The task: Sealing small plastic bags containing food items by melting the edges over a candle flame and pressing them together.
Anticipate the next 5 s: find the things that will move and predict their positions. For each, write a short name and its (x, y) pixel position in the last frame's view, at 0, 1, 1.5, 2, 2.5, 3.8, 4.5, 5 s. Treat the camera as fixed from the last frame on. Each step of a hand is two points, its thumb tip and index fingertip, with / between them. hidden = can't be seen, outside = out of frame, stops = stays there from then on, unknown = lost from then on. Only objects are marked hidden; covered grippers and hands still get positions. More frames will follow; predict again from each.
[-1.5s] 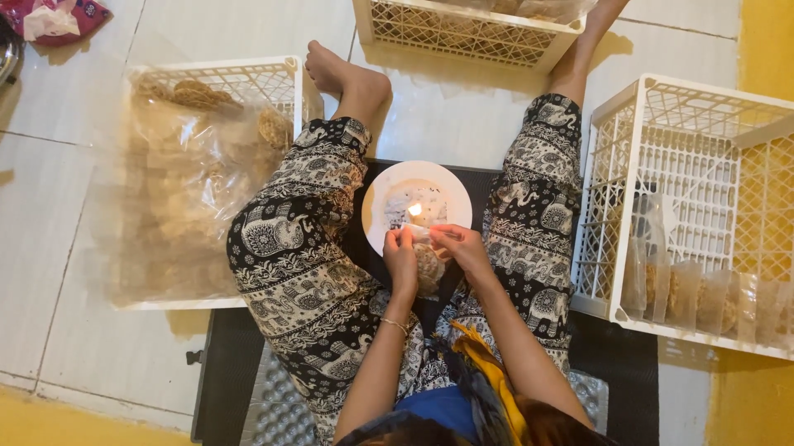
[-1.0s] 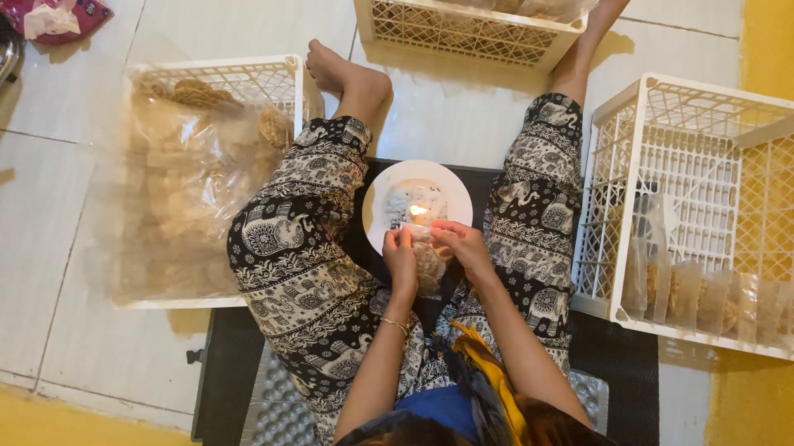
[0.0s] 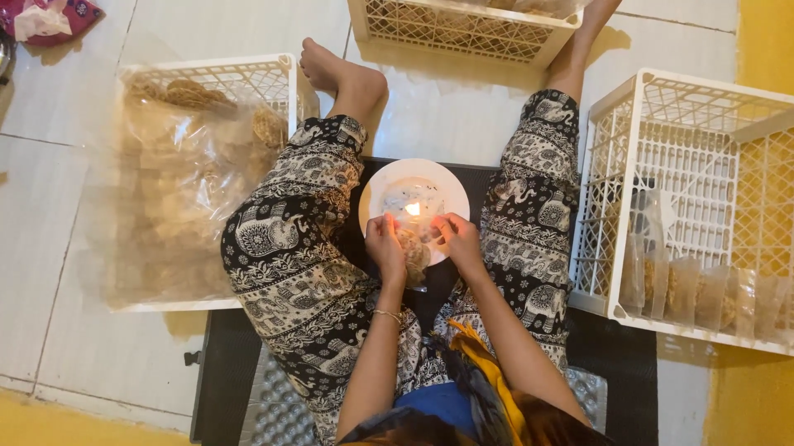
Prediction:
small clear plastic snack bag: (416, 249) (419, 249) (422, 254) (422, 280) (428, 296) (432, 297) (432, 293) (428, 260)
left hand: (388, 214)/(394, 221) (397, 213)/(402, 220) (400, 218)/(405, 225) (399, 246)/(401, 253) (400, 261)/(401, 269) (407, 259)/(405, 271) (407, 259)/(406, 271) (411, 236)/(409, 244)
right hand: (435, 218)/(431, 227) (443, 218)/(438, 224) (448, 220)/(443, 230) (436, 250)/(435, 257) (440, 258)/(444, 268) (416, 256)/(440, 241) (422, 247)/(439, 241) (433, 235)/(427, 246)

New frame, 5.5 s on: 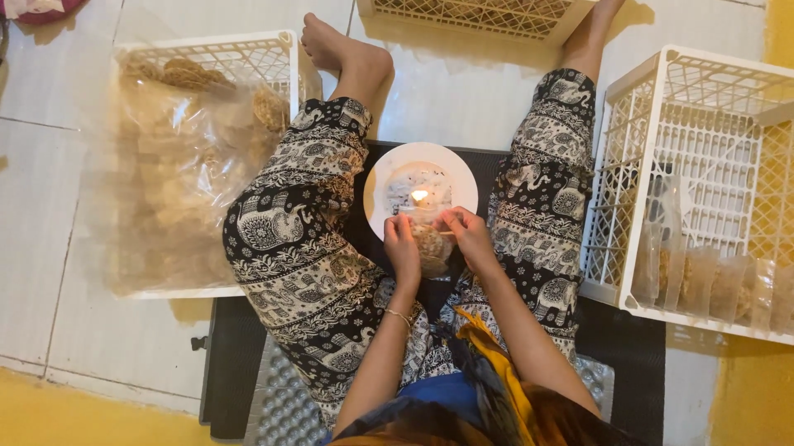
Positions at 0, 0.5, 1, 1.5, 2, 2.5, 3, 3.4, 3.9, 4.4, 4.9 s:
small clear plastic snack bag: (431, 244) (429, 240) (432, 242) (434, 241) (431, 241) (437, 251) (439, 256) (442, 259) (441, 258) (429, 248) (428, 241)
left hand: (405, 217)/(410, 223) (402, 210)/(408, 216) (404, 208)/(409, 216) (408, 206)/(415, 216) (404, 210)/(410, 217) (418, 225)/(421, 233) (427, 228)/(428, 236) (434, 229)/(434, 238) (438, 229)/(436, 239) (411, 221)/(414, 229) (405, 207)/(414, 217)
right hand: (442, 210)/(435, 221) (442, 207)/(435, 218) (445, 208)/(439, 217) (450, 208)/(442, 219) (445, 209)/(440, 218) (443, 225)/(446, 225) (441, 226)/(441, 225) (438, 228)/(439, 225) (437, 227)/(440, 226) (440, 230)/(440, 234) (440, 220)/(440, 222)

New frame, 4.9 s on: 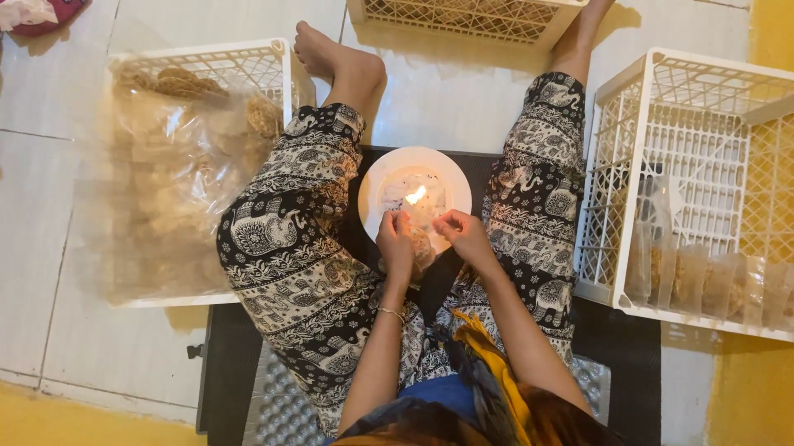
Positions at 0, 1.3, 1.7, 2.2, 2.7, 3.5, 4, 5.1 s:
small clear plastic snack bag: (422, 244) (422, 243) (421, 243) (423, 245) (425, 245) (432, 254) (439, 253) (453, 256)
left hand: (399, 211)/(408, 221) (401, 213)/(406, 222) (401, 210)/(407, 221) (406, 213)/(410, 223) (406, 212)/(413, 222) (424, 223)/(425, 234) (434, 232)/(433, 242) (442, 231)/(441, 235)

